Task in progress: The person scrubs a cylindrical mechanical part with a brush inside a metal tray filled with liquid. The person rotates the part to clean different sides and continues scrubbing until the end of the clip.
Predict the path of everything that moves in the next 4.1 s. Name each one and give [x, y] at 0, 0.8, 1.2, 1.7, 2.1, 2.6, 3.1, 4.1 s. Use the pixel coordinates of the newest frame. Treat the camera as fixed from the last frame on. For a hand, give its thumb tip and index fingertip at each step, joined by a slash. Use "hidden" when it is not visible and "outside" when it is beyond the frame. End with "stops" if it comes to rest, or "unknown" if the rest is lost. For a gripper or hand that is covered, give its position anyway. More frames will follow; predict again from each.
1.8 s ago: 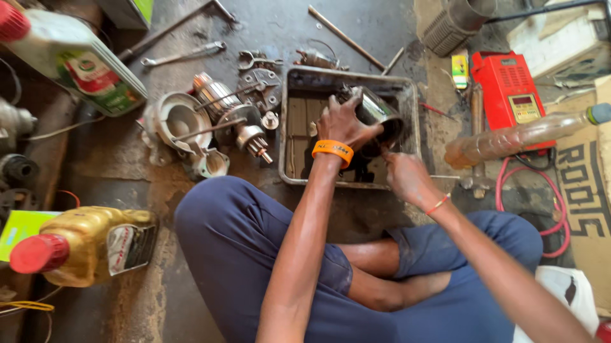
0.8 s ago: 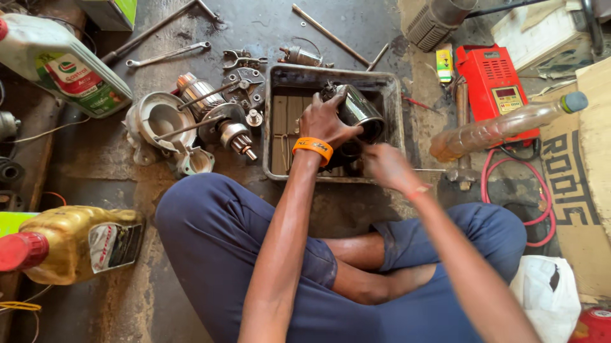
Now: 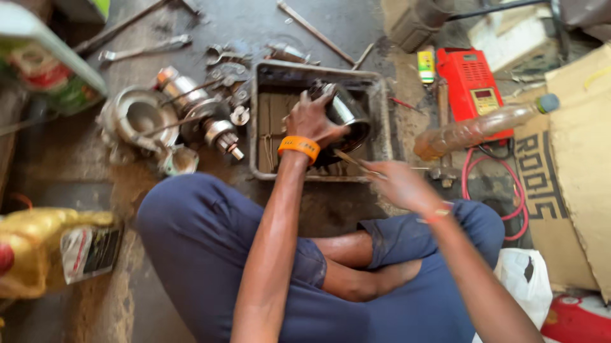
black cylindrical motor housing: [344, 116] [341, 114] [341, 112] [347, 112] [346, 123] [357, 123] [348, 112] [334, 107]
small toothbrush-style scrubbing brush: [361, 165] [370, 159] [355, 138] [348, 144] [371, 165] [373, 175] stops
left hand: [346, 130]/[332, 88] [334, 108]/[313, 86] [341, 111]/[315, 91] [354, 122]/[331, 88] [347, 154]/[360, 105] [340, 158]/[371, 105] [357, 145]/[358, 104] [324, 141]/[339, 138]
right hand: [369, 176]/[362, 164] [382, 169]/[376, 166] [363, 150]/[357, 146] [354, 151]/[351, 152] [386, 179]/[375, 168] [386, 188]/[373, 172] stops

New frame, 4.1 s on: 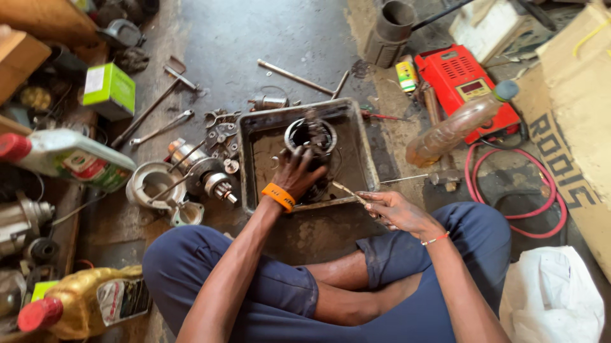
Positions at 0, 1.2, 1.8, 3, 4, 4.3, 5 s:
black cylindrical motor housing: [310, 142] [314, 151] [309, 146] [301, 152] [299, 154] [300, 156] [296, 152]
small toothbrush-style scrubbing brush: [356, 196] [361, 165] [319, 177] [318, 171] [323, 176] [328, 181] [319, 171]
right hand: [367, 208]/[355, 196] [368, 172]/[364, 166] [329, 197]/[326, 183] [330, 193]/[328, 177] [333, 195]/[326, 176] [336, 195]/[328, 177] [335, 195]/[329, 184]

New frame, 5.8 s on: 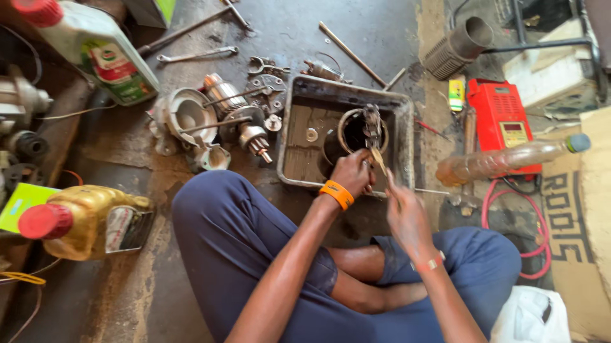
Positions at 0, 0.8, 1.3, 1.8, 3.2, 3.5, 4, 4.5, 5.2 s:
small toothbrush-style scrubbing brush: [384, 169] [388, 176] [391, 179] [405, 175] [400, 178] [400, 175] [398, 169] [402, 185] [420, 170]
left hand: [364, 162]/[373, 159] [371, 163]/[374, 166] [386, 178]/[386, 170] [390, 168]/[391, 166] [387, 164]/[390, 162] [383, 167]/[389, 162] [384, 166]/[386, 162] [386, 166]/[387, 160] [393, 172]/[388, 162]
right hand: [389, 194]/[386, 171] [393, 197]/[393, 177] [396, 193]/[395, 192] [414, 197]/[412, 178] [401, 197]/[402, 181] [402, 196]/[404, 177] [402, 196]/[404, 177] [403, 199]/[403, 181] [423, 189]/[424, 176]

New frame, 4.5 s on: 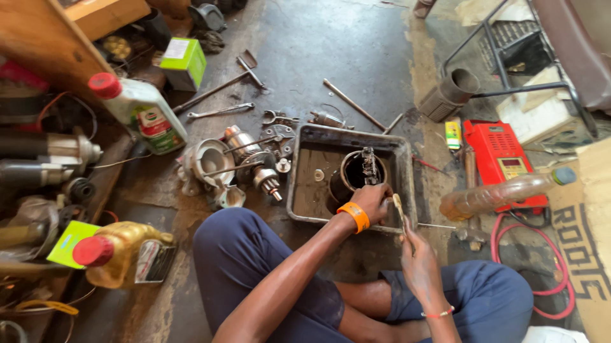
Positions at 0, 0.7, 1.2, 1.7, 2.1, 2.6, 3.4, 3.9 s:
small toothbrush-style scrubbing brush: [402, 215] [419, 201] [397, 203] [398, 199] [403, 207] [400, 200] [396, 214] [395, 206]
left hand: [386, 198]/[388, 193] [393, 203]/[388, 194] [386, 194]/[385, 185] [389, 193]/[389, 186] [392, 194]/[391, 185] [392, 196]/[392, 187] [388, 186]/[379, 180] [354, 175]/[340, 144]
right hand: [403, 229]/[403, 212] [423, 219]/[425, 207] [400, 214]/[397, 204] [403, 217]/[404, 201] [405, 219]/[406, 203] [402, 222]/[404, 204] [403, 226]/[399, 216] [399, 218]/[394, 210]

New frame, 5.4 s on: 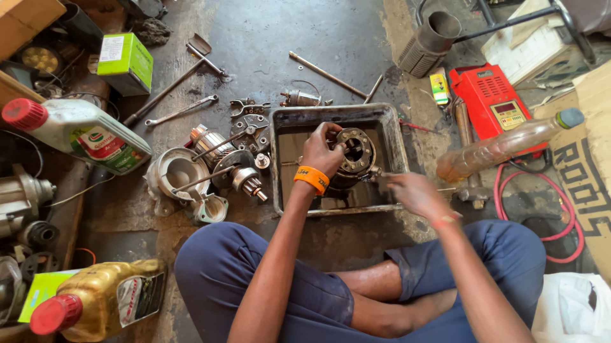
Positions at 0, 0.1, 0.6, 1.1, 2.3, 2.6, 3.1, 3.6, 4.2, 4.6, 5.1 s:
black cylindrical motor housing: [350, 155] [350, 157] [349, 157] [348, 160] [350, 154] [347, 156] [350, 156] [347, 152] [341, 150] stops
small toothbrush-style scrubbing brush: [385, 175] [402, 166] [379, 156] [376, 165] [381, 168] [373, 156] [396, 191] [382, 172] [375, 173] stops
left hand: [341, 143]/[337, 130] [344, 146]/[337, 131] [348, 145]/[342, 126] [348, 147]/[343, 127] [349, 140]/[342, 122] [349, 141]/[344, 123] [351, 144]/[345, 127] [385, 185]/[383, 164] [340, 190]/[346, 183] [348, 186]/[342, 183] [350, 188]/[351, 188]
right hand: [389, 185]/[384, 175] [407, 185]/[403, 175] [389, 175]/[381, 157] [387, 182]/[379, 171] [387, 181]/[384, 176] [384, 177]/[379, 165] [402, 211]/[396, 194] [384, 184]/[381, 175] stops

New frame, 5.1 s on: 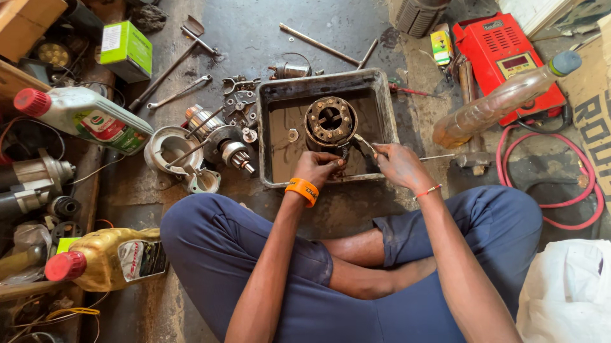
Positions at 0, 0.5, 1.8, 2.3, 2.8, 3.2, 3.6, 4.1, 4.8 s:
black cylindrical motor housing: [330, 125] [329, 124] [328, 125] [329, 125] [339, 122] [340, 122] [339, 122] [341, 122] [345, 122]
small toothbrush-style scrubbing brush: [369, 147] [369, 147] [368, 147] [368, 145] [373, 136] [366, 132] [364, 134] [362, 138] [366, 115]
left hand: [342, 162]/[344, 161] [344, 166]/[337, 161] [333, 157]/[337, 163] [321, 142]/[308, 128] [349, 143]/[320, 95] [347, 140]/[326, 96] stops
right hand: [379, 155]/[374, 146] [377, 156]/[373, 146] [376, 155]/[373, 146] [377, 156]/[373, 152] [383, 149]/[378, 135] [374, 153]/[366, 134] [375, 157]/[365, 137] [376, 153]/[369, 136] [375, 131]/[372, 114]

